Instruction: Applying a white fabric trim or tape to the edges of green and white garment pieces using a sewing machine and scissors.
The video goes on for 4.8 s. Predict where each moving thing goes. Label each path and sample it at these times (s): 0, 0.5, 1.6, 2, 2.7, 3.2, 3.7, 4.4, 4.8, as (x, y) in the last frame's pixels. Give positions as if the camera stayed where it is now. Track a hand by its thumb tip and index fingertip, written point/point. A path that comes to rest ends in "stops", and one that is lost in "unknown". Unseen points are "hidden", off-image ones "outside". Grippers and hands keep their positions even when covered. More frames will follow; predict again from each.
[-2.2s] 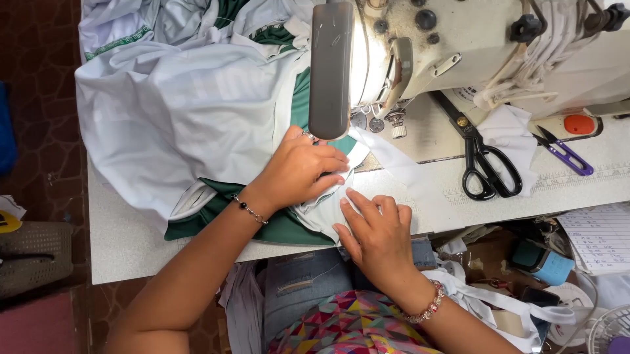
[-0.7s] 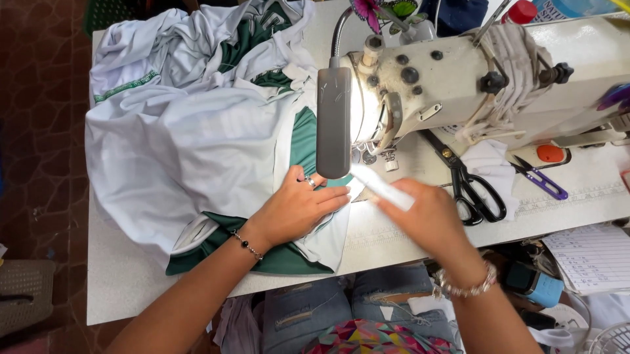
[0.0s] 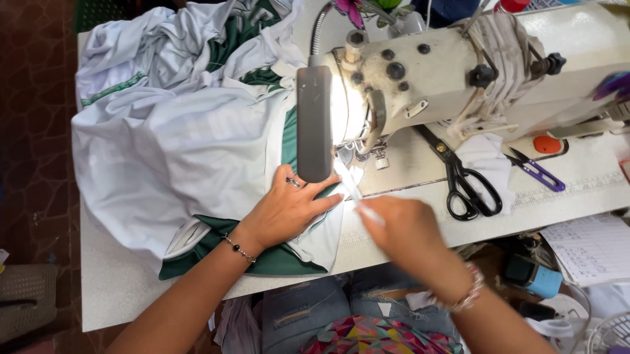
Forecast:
white fabric trim strip: (360, 202) (348, 211) (340, 222) (347, 208) (333, 217) (333, 215) (338, 214) (360, 193) (372, 183)
left hand: (326, 201)/(341, 194) (324, 202)/(328, 203) (336, 200)/(334, 200) (339, 206)/(334, 200) (336, 203)/(327, 204) (334, 186)/(328, 184) (336, 172)/(332, 168) (339, 203)/(336, 195) (341, 234)/(335, 221)
right hand: (360, 213)/(361, 205) (346, 226)/(350, 237) (337, 242)/(344, 249) (341, 218)/(344, 207) (340, 221)/(344, 193) (347, 197)/(342, 174) (350, 176)/(340, 158) (377, 194)/(377, 191) (390, 176)/(384, 178)

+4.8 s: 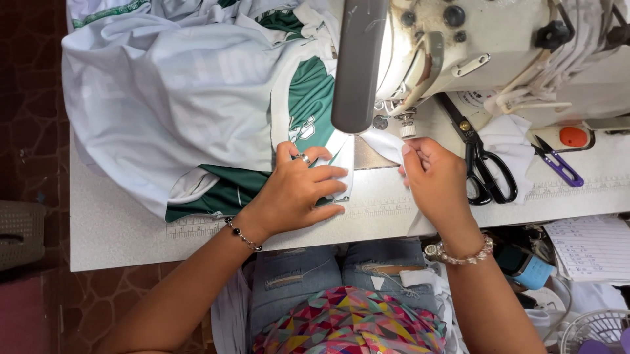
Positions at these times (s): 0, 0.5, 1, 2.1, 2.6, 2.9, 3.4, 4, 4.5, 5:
white and green jersey: (207, 113) (207, 115) (205, 111) (202, 107) (204, 103) (200, 102) (202, 102) (200, 103) (203, 101) (202, 98)
white fabric trim strip: (396, 150) (396, 152) (396, 152) (396, 152) (379, 157) (362, 174) (357, 173) (335, 149) (359, 173) (369, 170)
left hand: (347, 204)/(342, 190) (345, 192)/(337, 173) (342, 177)/(339, 175) (351, 189)/(348, 171) (351, 192)/(354, 162) (349, 192)/(346, 164) (349, 191)/(349, 168) (349, 171)/(348, 149) (351, 173)/(348, 175) (348, 173)/(347, 172)
right hand: (406, 149)/(399, 152) (347, 174)/(348, 174) (353, 174)/(353, 165) (358, 207)/(358, 204) (393, 162)/(382, 159) (353, 193)/(356, 195) (353, 194)/(356, 197) (352, 171)/(355, 172) (368, 198)/(364, 187) (355, 196)/(361, 207)

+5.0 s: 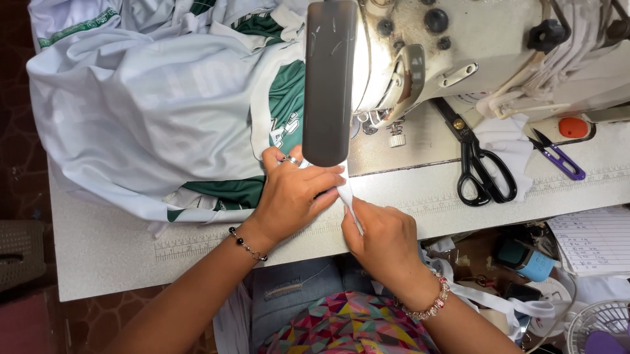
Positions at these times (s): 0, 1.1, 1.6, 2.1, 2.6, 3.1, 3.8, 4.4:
white and green jersey: (177, 118) (176, 121) (176, 118) (175, 113) (175, 112) (172, 114) (172, 97) (173, 103)
white fabric trim strip: (349, 205) (367, 190) (378, 183) (352, 193) (343, 195) (334, 169) (338, 156) (335, 235)
left hand: (338, 185)/(337, 184) (324, 160)/(334, 147) (326, 162)/(331, 162) (323, 163)/(325, 169) (325, 176)/(335, 172) (315, 166)/(336, 150) (315, 125)/(316, 113) (325, 185)/(328, 173)
right hand: (347, 209)/(354, 219) (364, 166)/(358, 164) (379, 178)/(373, 174) (348, 187)/(346, 187) (342, 204)/(350, 200) (344, 180)/(348, 179) (343, 166)/(344, 159) (359, 289)/(352, 264)

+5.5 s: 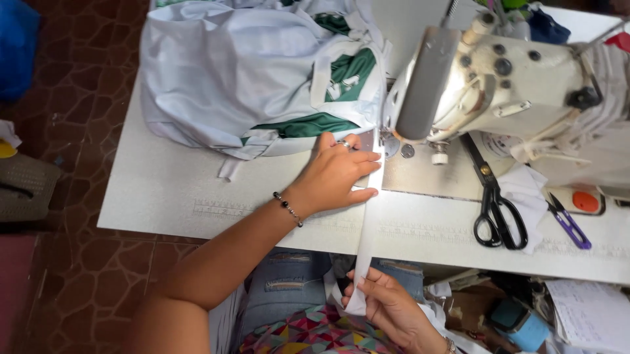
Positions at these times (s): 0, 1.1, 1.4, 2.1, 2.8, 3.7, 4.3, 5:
white and green jersey: (261, 81) (262, 68) (269, 88) (272, 153) (273, 163) (256, 152) (258, 149) (262, 146)
white fabric trim strip: (370, 226) (387, 182) stops
left hand: (376, 191)/(376, 169) outside (264, 135)/(306, 126) (315, 173)/(347, 164) (325, 196)/(335, 195) (343, 189)/(346, 183) (339, 180)/(340, 178) (344, 174)/(345, 175)
right hand: (357, 280)/(350, 276) (279, 178)/(284, 178) (352, 181)/(347, 186) (300, 277)/(302, 251) (345, 281)/(332, 285) (340, 231)/(350, 236) (367, 225)/(358, 225) (367, 228)/(368, 226)

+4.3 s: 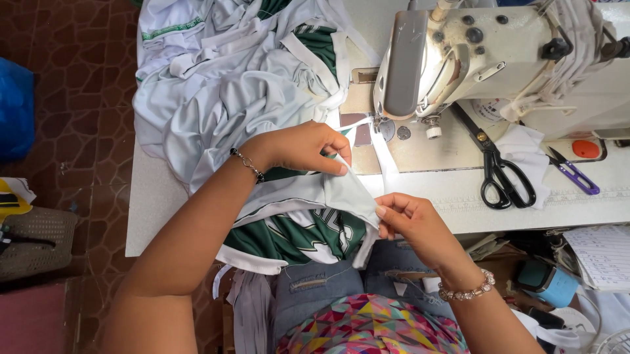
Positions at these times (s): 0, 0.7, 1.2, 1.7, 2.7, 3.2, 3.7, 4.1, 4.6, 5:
white and green jersey: (261, 157) (267, 153) (267, 156) (267, 151) (268, 157) (270, 135) (274, 133) (264, 158) (269, 141) (267, 141)
white fabric trim strip: (389, 169) (389, 169) (389, 169) (389, 169) (389, 169) (389, 169) (398, 164) (410, 168) (382, 165) (384, 167)
left hand: (342, 171)/(343, 170) (345, 165)/(347, 165) (373, 162)/(369, 158) (370, 157)/(368, 155) (370, 181)/(381, 171) (370, 190)/(381, 168) (375, 198)/(381, 170) (371, 188)/(375, 163) (375, 172)/(369, 160) (375, 174)/(371, 154)
right hand: (376, 209)/(368, 211) (377, 213)/(378, 211) (380, 216)/(380, 215) (384, 198)/(381, 179) (384, 198)/(385, 169) (375, 204)/(382, 177) (404, 178)/(401, 179) (414, 173)/(411, 185) (385, 178)/(402, 193) (390, 180)/(403, 193)

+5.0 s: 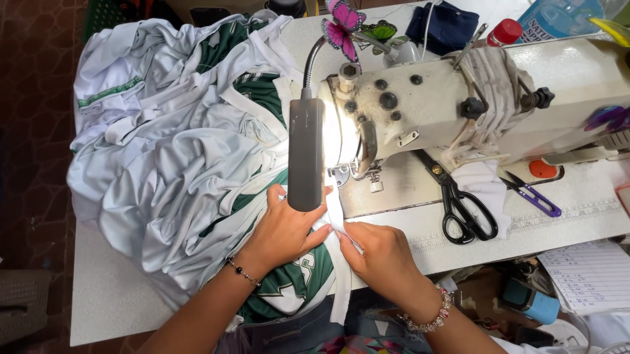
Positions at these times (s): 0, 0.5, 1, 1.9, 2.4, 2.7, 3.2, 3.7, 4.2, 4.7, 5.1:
white and green jersey: (212, 206) (211, 215) (217, 211) (216, 221) (242, 230) (246, 226) (243, 222) (240, 217) (238, 220) (242, 221) (243, 225)
white fabric trim strip: (338, 218) (340, 223) (343, 210) (457, 224) (374, 215) stops
left hand: (330, 226)/(325, 204) (332, 221)/(330, 202) (329, 211)/(332, 188) (230, 313)/(239, 310) (310, 287)/(311, 243) (342, 270)/(330, 236) (329, 316)/(338, 250) (332, 216)/(328, 210) (343, 228)/(340, 229) (331, 258)/(342, 244) (326, 259)/(338, 249)
right hand: (343, 234)/(358, 247) (338, 234)/(345, 238) (338, 220)/(342, 221) (546, 295)/(535, 270) (367, 315)/(355, 319) (369, 309)/(358, 317) (374, 289)/(368, 280) (363, 264)/(357, 255) (352, 253)/(361, 240) (366, 242)/(366, 235) (362, 245)/(363, 238)

